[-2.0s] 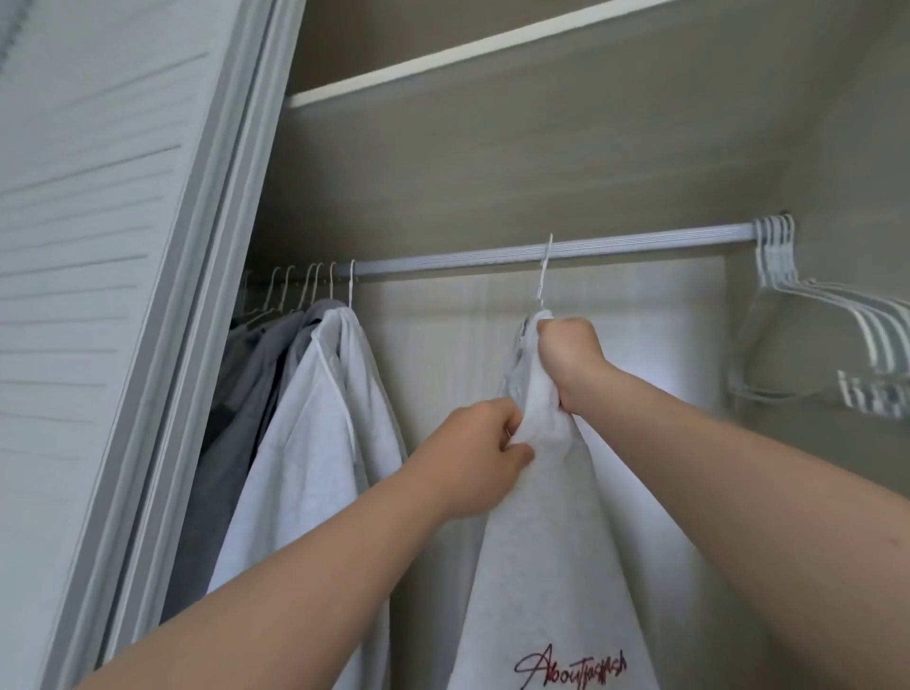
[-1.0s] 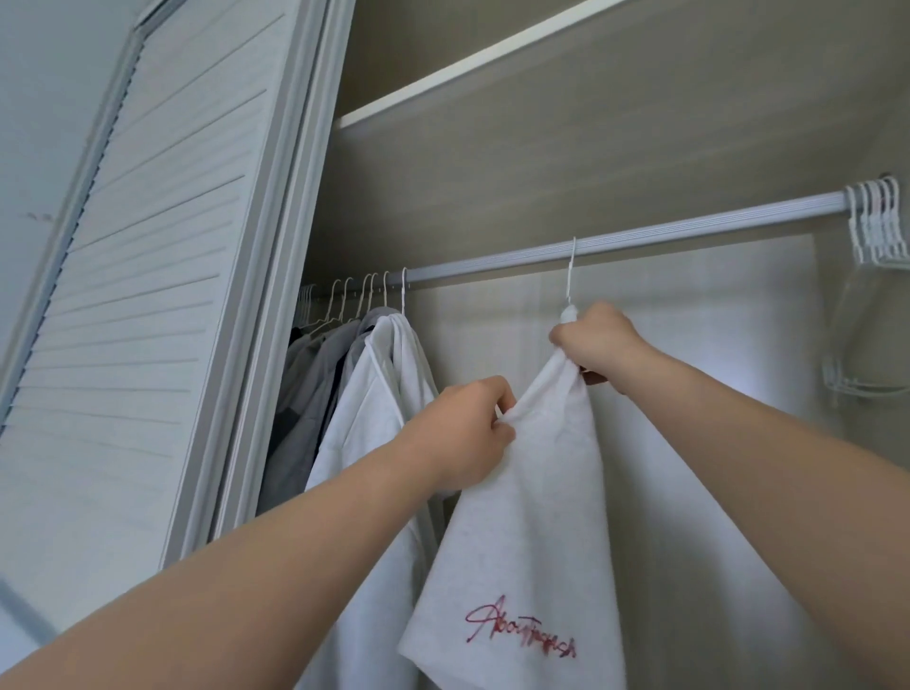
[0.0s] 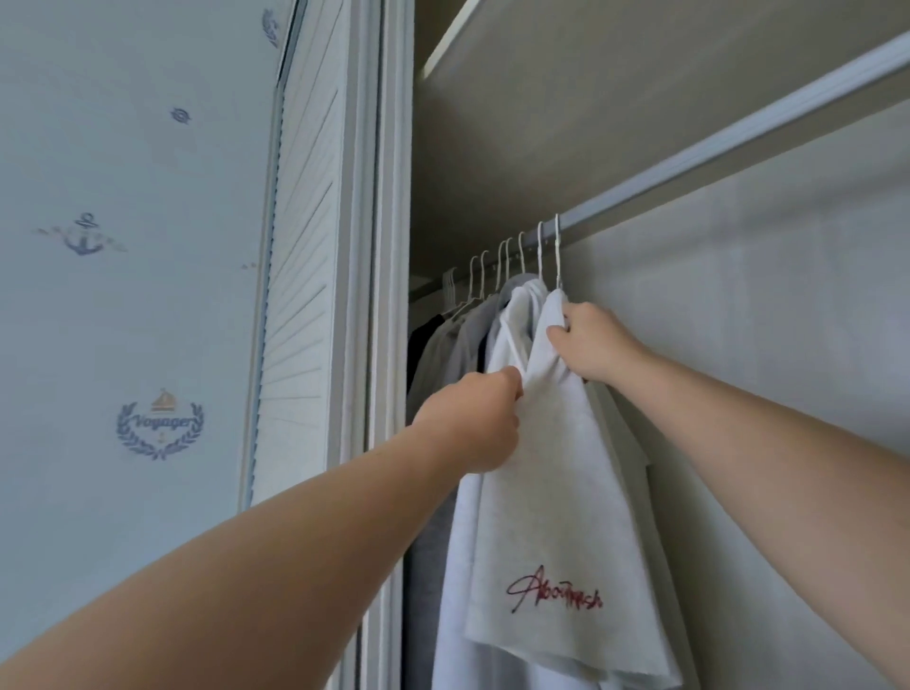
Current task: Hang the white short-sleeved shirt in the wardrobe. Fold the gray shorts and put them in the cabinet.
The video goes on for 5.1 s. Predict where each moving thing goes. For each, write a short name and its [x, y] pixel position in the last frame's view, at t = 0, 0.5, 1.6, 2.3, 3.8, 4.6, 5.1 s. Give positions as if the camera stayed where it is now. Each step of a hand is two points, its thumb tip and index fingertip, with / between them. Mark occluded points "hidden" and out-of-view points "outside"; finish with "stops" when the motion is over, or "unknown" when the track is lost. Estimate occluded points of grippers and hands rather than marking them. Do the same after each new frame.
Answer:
white short-sleeved shirt with hanger: [569, 519] [559, 544] hidden hidden hidden hidden hidden
left hand: [508, 408]/[510, 404] [449, 407]/[458, 388] unknown
right hand: [557, 325]/[564, 321] [483, 309]/[509, 265] unknown

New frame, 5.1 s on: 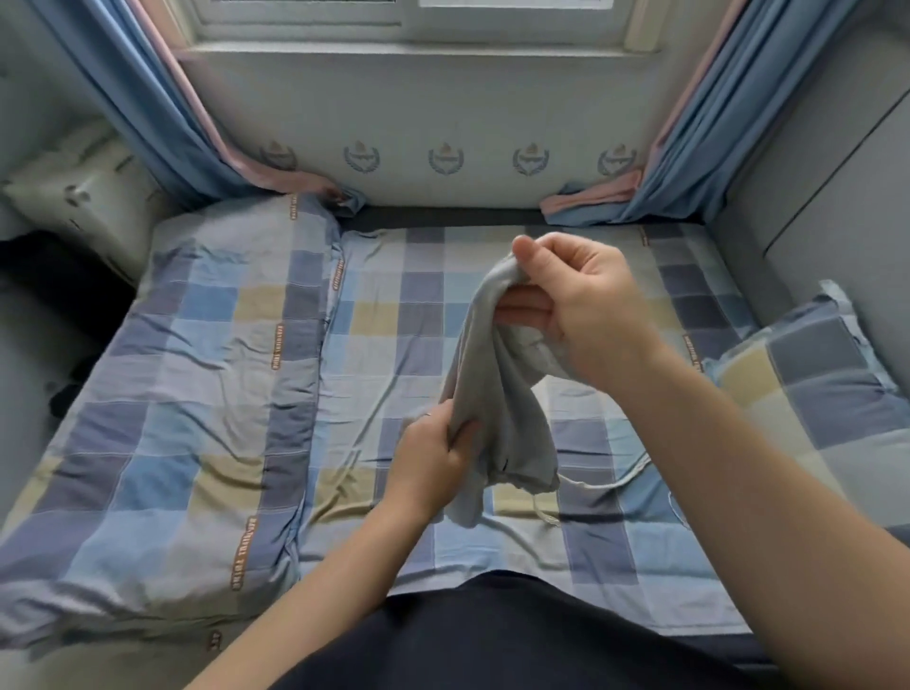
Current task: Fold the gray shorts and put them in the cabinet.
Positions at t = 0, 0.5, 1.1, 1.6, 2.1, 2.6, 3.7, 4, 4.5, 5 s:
gray drawstring shorts: [500, 405] [453, 438] [421, 472] [497, 457] [438, 495] [378, 487] [438, 483] [434, 475] [433, 431] [440, 440]
left hand: [480, 417]/[478, 429] [426, 354]/[441, 362] [406, 390]/[408, 378] [462, 449]/[460, 449] [431, 398]/[443, 399] [315, 388]/[320, 388] [282, 479]/[295, 464] [284, 431]/[293, 426] [274, 383]/[278, 401] [295, 393]/[329, 387]
right hand: [509, 245]/[510, 274] [479, 416]/[507, 368] [486, 406]/[476, 415] [529, 312]/[500, 325] [509, 410]/[546, 371] [481, 425]/[462, 422] [596, 420]/[588, 414] [579, 403]/[576, 399] [595, 358]/[596, 368] [572, 352]/[570, 366]

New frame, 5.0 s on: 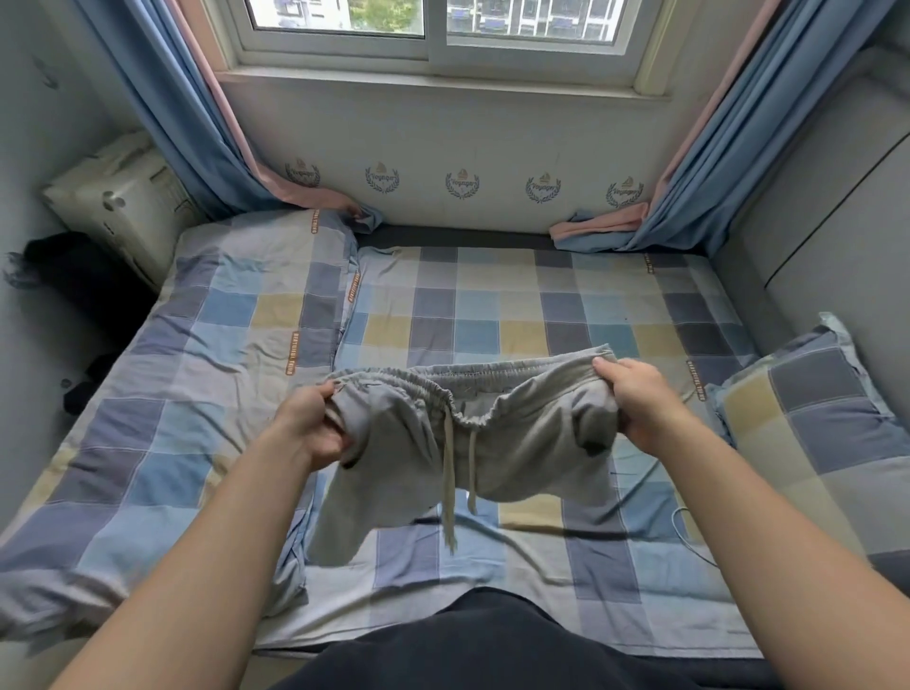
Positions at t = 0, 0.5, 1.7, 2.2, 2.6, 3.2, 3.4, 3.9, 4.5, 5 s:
gray drawstring shorts: [462, 441] [480, 457] [522, 447] [551, 418] [517, 552] [507, 547] [504, 547] [502, 547] [527, 589] outside
left hand: [331, 388]/[362, 384] [473, 393]/[476, 367] [462, 386]/[476, 367] [497, 430]/[502, 414] [472, 641]/[475, 622] [470, 531]/[469, 519] [467, 507]/[459, 500] [477, 547]/[451, 550] [484, 561]/[476, 568] [570, 605]/[565, 591]
right hand: [591, 361]/[589, 374] [503, 373]/[492, 367] [566, 388]/[566, 380] [590, 438]/[590, 420] [570, 653]/[563, 636] [527, 519]/[534, 518] [532, 503]/[539, 492] [528, 538]/[547, 538] [560, 567]/[565, 564] outside

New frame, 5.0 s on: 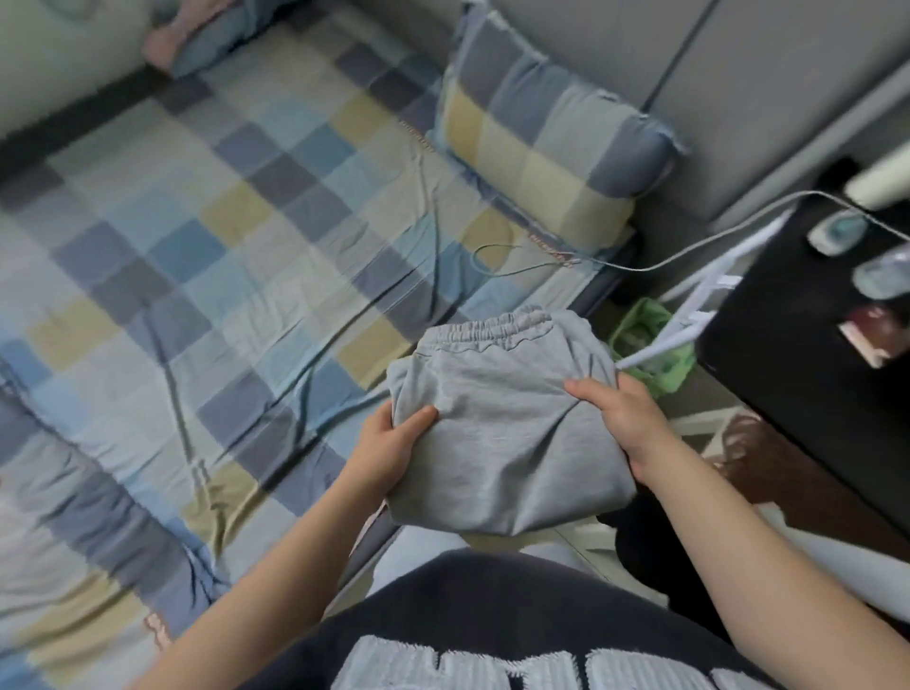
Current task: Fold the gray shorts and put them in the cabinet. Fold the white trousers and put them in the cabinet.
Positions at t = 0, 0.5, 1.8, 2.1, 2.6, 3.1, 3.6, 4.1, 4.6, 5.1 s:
gray drawstring shorts: [505, 427] outside outside outside outside outside stops
left hand: [435, 406]/[427, 399] outside outside outside outside outside outside outside outside outside
right hand: [564, 384]/[563, 368] outside outside outside outside outside outside outside outside outside

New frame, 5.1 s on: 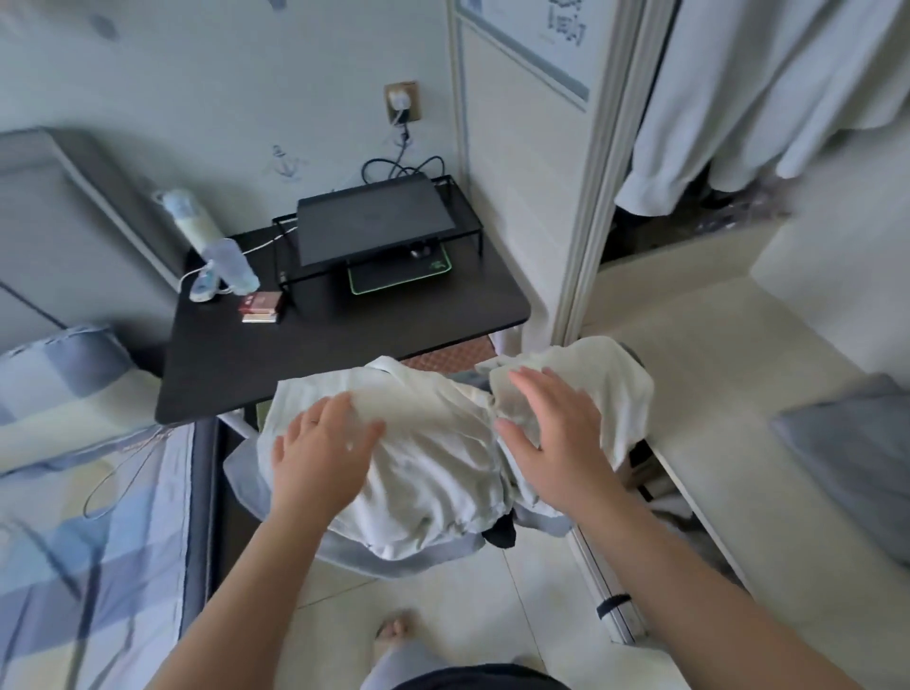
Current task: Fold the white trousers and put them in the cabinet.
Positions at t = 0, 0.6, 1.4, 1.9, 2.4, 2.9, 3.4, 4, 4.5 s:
white trousers: [448, 448] [405, 456] hidden hidden hidden hidden outside outside outside
left hand: [376, 417]/[346, 396] [280, 383]/[273, 408] outside unknown
right hand: [499, 416]/[509, 371] [376, 377]/[394, 381] outside unknown

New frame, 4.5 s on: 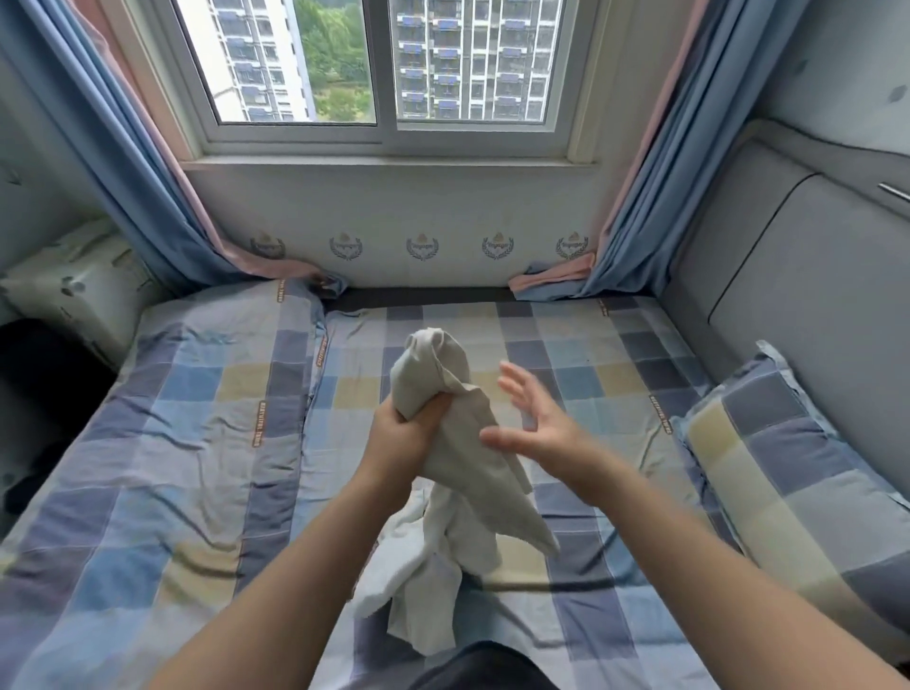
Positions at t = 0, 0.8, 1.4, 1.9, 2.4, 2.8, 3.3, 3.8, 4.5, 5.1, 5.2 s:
white trousers: [444, 491] [510, 481] [466, 532] [514, 537] [484, 484] [417, 588] [438, 562] [474, 551] [437, 572] stops
left hand: [448, 389]/[444, 384] [513, 516]/[517, 510] [454, 416]/[461, 417] [499, 514]/[472, 471] [447, 510]/[446, 502] [447, 482]/[449, 487] [392, 512]/[415, 507] [390, 482]/[399, 488] [329, 484]/[347, 478] [231, 581]/[237, 569] [228, 580]/[240, 573]
right hand: [474, 435]/[492, 366] [519, 314]/[513, 344] [477, 538]/[483, 496] [531, 429]/[524, 434] [546, 395]/[525, 393] [447, 536]/[463, 473] [512, 456]/[494, 450] [565, 529]/[568, 503] [530, 493]/[510, 488] [620, 512]/[605, 500] [626, 514]/[616, 489]

